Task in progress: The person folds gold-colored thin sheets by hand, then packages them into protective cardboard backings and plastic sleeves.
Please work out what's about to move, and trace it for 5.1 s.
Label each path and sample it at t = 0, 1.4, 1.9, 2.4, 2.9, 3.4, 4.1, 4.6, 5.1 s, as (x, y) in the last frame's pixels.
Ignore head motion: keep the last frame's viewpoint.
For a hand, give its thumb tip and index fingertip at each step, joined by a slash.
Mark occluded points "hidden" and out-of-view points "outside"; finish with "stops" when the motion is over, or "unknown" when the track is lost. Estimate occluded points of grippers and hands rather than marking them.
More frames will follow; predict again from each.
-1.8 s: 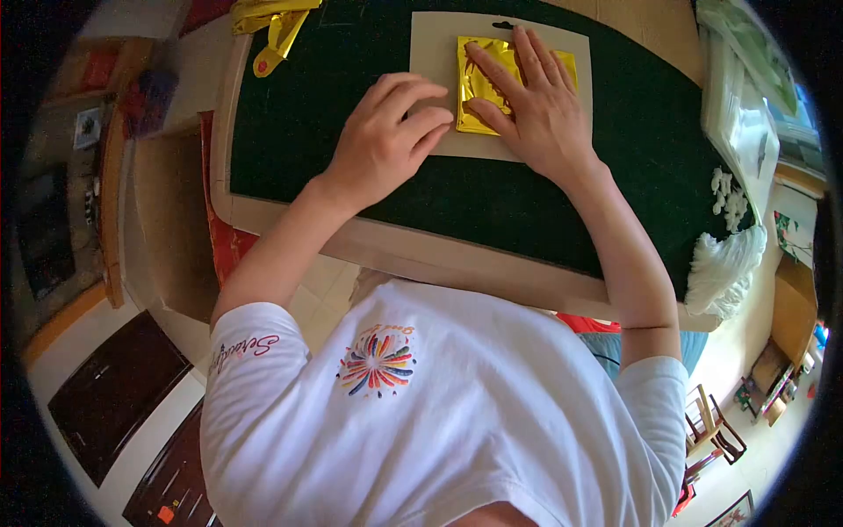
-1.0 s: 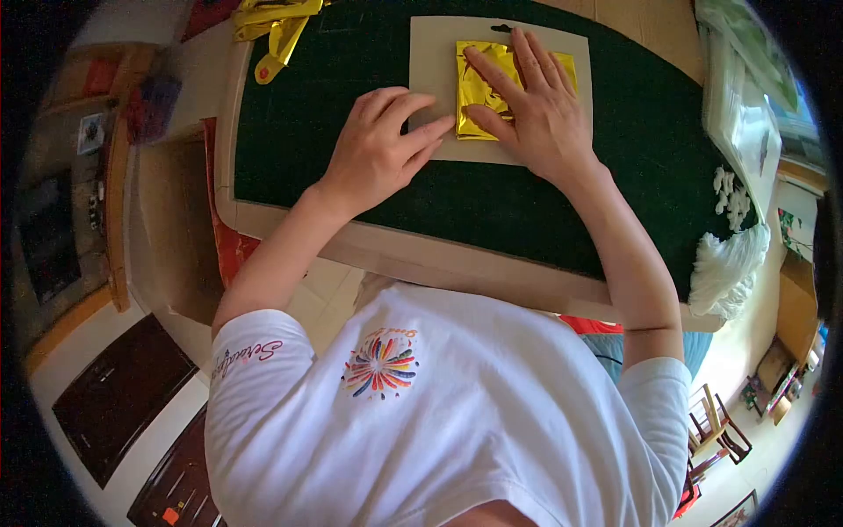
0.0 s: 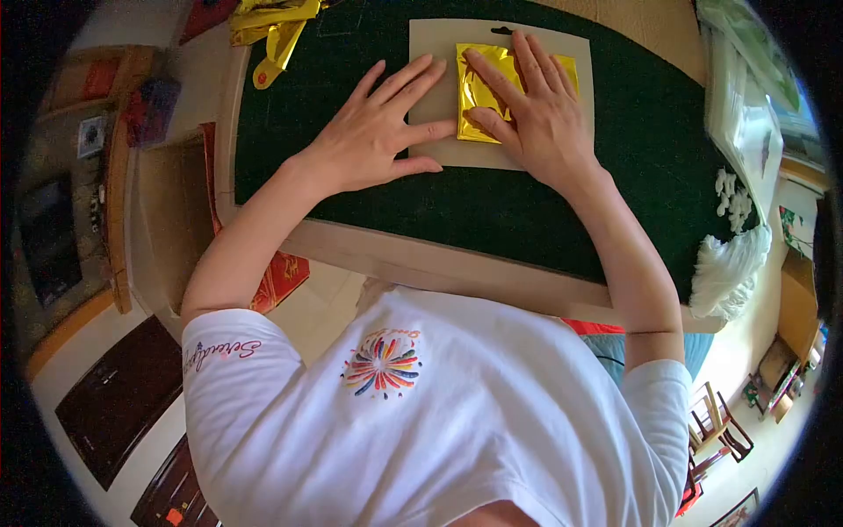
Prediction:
left hand: (428, 162)/(446, 129) (456, 109)/(463, 93) (420, 93)/(434, 90) (428, 81)/(447, 65) (489, 34)/(488, 39) (498, 38)/(493, 47) (491, 60)/(484, 58) (487, 51)/(498, 29) (478, 41)/(489, 25)

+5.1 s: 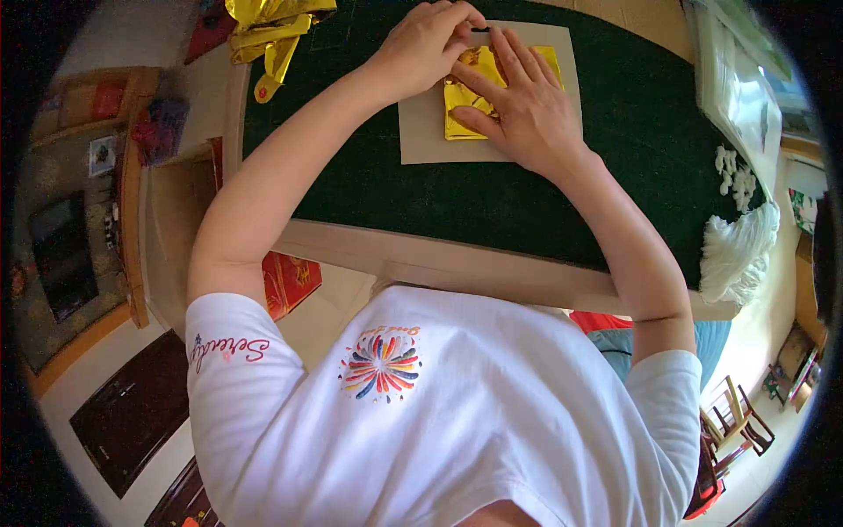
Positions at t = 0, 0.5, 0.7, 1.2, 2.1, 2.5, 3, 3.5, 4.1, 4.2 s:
left hand: (459, 44)/(468, 27) (444, 106)/(445, 89) (436, 105)/(435, 89) (458, 106)/(451, 70) (460, 99)/(455, 68) (451, 107)/(451, 77) (440, 111)/(444, 79) (450, 142)/(454, 123) (433, 147)/(447, 123) (443, 95)/(453, 60)

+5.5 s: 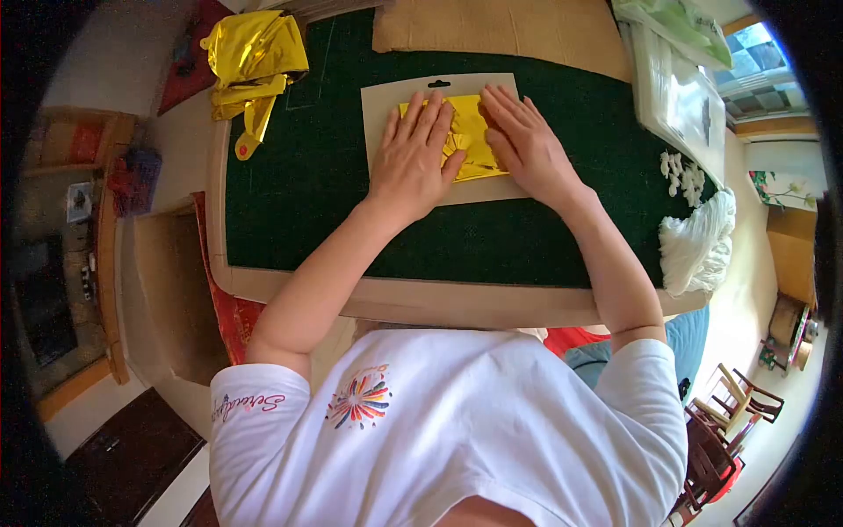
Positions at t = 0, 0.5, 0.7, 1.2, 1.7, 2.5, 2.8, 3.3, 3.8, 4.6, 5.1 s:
clear plastic sleeve: hidden hidden hidden hidden hidden (686, 93) (687, 92) (743, 79) (695, 99) (686, 91) outside
right hand: (492, 131)/(484, 92) (486, 140)/(484, 96) (487, 139)/(483, 96) (488, 142)/(469, 107) (480, 149)/(466, 114) (675, 87)/(678, 93) (679, 90)/(685, 96) (769, 104)/(765, 99) (691, 126)/(693, 126) (688, 116)/(693, 122) (561, 48)/(562, 42)

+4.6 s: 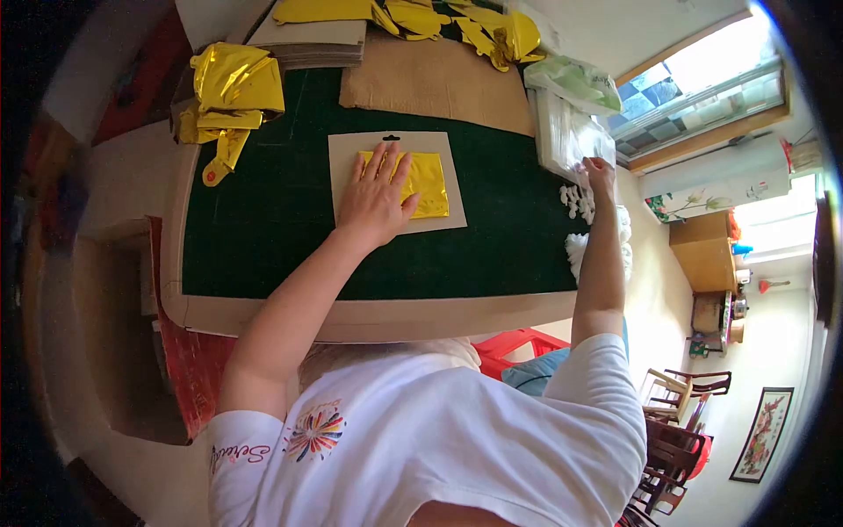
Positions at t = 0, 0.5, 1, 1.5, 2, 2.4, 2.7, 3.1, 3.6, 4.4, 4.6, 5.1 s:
folded gold foil sheet: (410, 184) (410, 184) (402, 180) (399, 182) (397, 184) (399, 182) (413, 176) (416, 190) (413, 221) (412, 237) stops
cardboard backing card with hang slot: (396, 182) (396, 182) (396, 182) (396, 182) (391, 178) (392, 176) (412, 171) (410, 182) (407, 215) (405, 232) stops
clear plastic sleeve: (580, 138) (490, 73) (477, 84) (477, 84) (477, 84) (477, 84) (477, 84) (484, 80) (408, 101) (381, 133) (373, 126) (382, 142)
right hand: (582, 157)/(586, 162) (486, 113)/(487, 108) (400, 189)/(395, 153) (395, 194)/(383, 167) (391, 209)/(378, 176) (400, 221)/(374, 178) (425, 211)/(408, 177) (439, 227)/(407, 190) (437, 241)/(400, 225) (439, 254)/(402, 243) stops

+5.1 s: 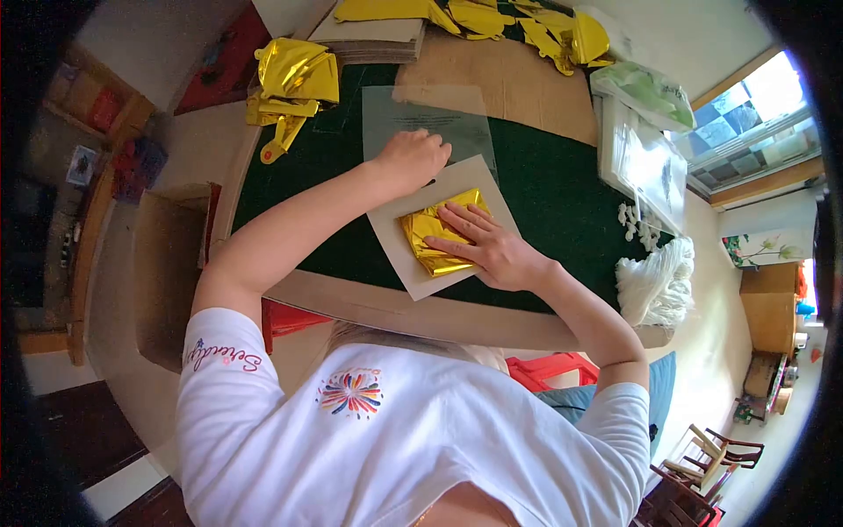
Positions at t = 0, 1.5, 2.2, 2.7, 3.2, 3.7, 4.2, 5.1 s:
folded gold foil sheet: (448, 233) (454, 208) (448, 195) (449, 196) (447, 196) (444, 196) (440, 169) (414, 156)
cardboard backing card with hang slot: (444, 227) (448, 202) (445, 190) (445, 191) (443, 190) (441, 190) (435, 162) (411, 150)
clear plastic sleeve: (428, 137) (426, 132) (424, 129) (427, 130) (427, 128) (426, 132) (430, 127) (407, 130)
left hand: (429, 161)/(439, 150) (382, 164)/(391, 147) (396, 184)/(409, 163) (396, 181)/(406, 161) (410, 164)/(414, 150) (427, 159)/(425, 153) (340, 130)/(357, 133) (394, 154)/(421, 143)
right hand: (475, 256)/(428, 238) (475, 230)/(431, 208) (464, 219)/(426, 196) (465, 221)/(425, 194) unknown

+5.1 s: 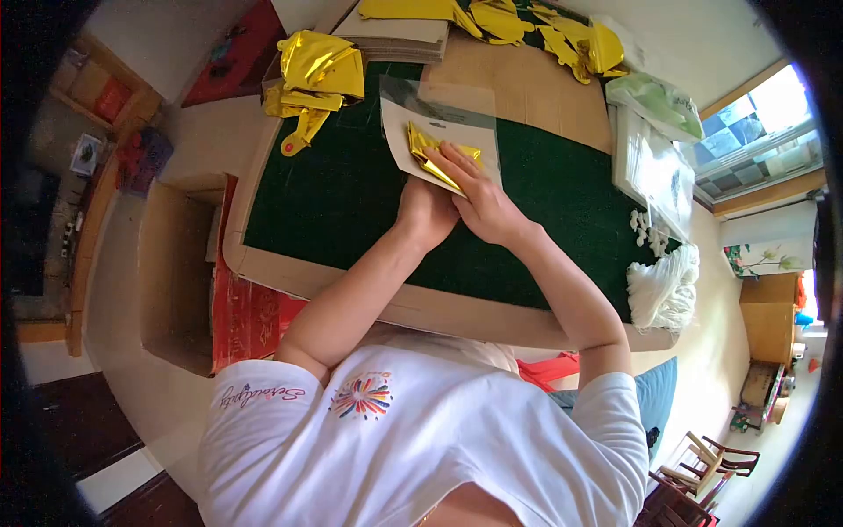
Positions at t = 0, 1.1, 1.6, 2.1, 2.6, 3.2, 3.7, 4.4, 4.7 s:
folded gold foil sheet: (444, 155) (455, 174) (456, 175) (457, 169) (458, 167) (468, 174) stops
cardboard backing card with hang slot: (440, 149) (450, 164) (455, 165) stops
clear plastic sleeve: (440, 129) (452, 151) (455, 152) (456, 151) (459, 152) (467, 163) (461, 162) (463, 171) (461, 172)
left hand: (424, 152)/(449, 142) (409, 189)/(420, 181) (426, 198)/(438, 199) (427, 196)/(438, 197) (446, 196)/(453, 182) (442, 197)/(448, 194) (439, 195)/(443, 195) (417, 202)/(400, 178) (420, 206)/(392, 170)
right hand: (458, 194)/(430, 149) (459, 208)/(433, 160) (460, 208)/(436, 166) (464, 211)/(446, 181) (465, 209)/(449, 177) (517, 219)/(514, 190) (527, 203)/(524, 179) (521, 204)/(518, 203) (520, 202)/(519, 210)

